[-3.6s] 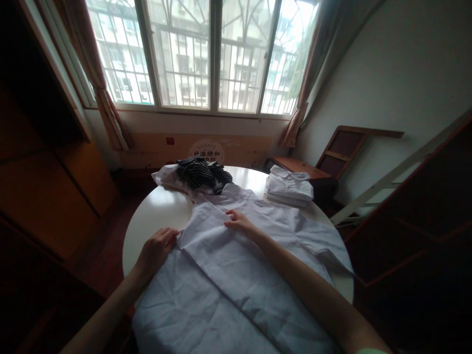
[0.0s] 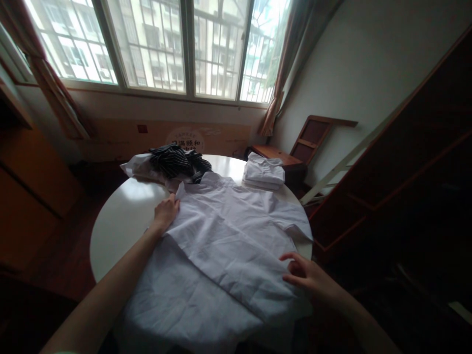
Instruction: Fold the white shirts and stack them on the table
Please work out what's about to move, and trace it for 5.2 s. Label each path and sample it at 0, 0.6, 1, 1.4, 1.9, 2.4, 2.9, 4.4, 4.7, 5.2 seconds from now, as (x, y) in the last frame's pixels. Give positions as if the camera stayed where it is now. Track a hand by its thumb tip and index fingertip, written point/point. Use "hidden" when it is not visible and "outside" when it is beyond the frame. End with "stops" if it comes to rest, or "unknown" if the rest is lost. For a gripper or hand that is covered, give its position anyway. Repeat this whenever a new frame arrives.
left hand: (179, 200)/(176, 201) (178, 200)/(175, 201) (175, 198)/(172, 194) (182, 205)/(181, 197) (188, 200)/(184, 192) (189, 200)/(183, 190) (188, 201)/(185, 193) (185, 199)/(190, 199) stops
right hand: (283, 278)/(280, 264) (299, 290)/(286, 272) (301, 278)/(290, 268) (300, 273)/(292, 267) (297, 267)/(302, 265) (257, 256)/(255, 241) (315, 220)/(303, 217) (313, 223)/(312, 224) (278, 202)/(272, 195) (261, 210)/(261, 208)

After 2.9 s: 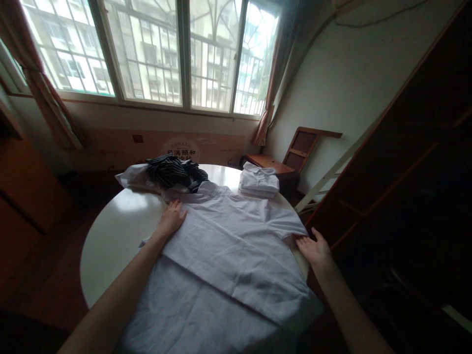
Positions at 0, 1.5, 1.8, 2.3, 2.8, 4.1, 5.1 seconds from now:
left hand: (185, 211)/(182, 203) (183, 209)/(187, 209) (184, 209)/(187, 209) (184, 208)/(187, 207) (224, 228)/(220, 220) (216, 243)/(216, 247) (126, 258)/(116, 250)
right hand: (309, 227)/(299, 225) (308, 230)/(308, 231) (274, 210)/(269, 204) (258, 219)/(258, 217) (264, 228)/(264, 223) (273, 230)/(268, 225) (281, 235)/(273, 230)

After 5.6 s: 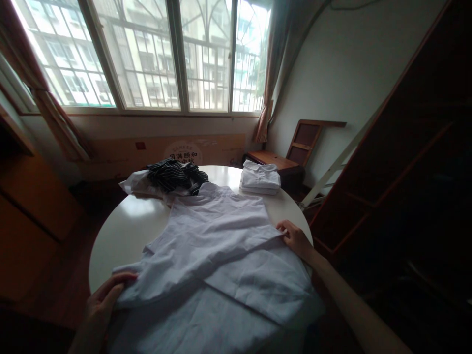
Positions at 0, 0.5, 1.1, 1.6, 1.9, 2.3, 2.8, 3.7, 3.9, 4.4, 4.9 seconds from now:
right hand: (285, 235)/(278, 231) (286, 236)/(281, 234) (286, 233)/(285, 232) (281, 220)/(280, 221) (270, 201)/(264, 199) (258, 197)/(256, 198) (263, 217)/(269, 221) (288, 236)/(286, 237) (290, 235)/(289, 235) stops

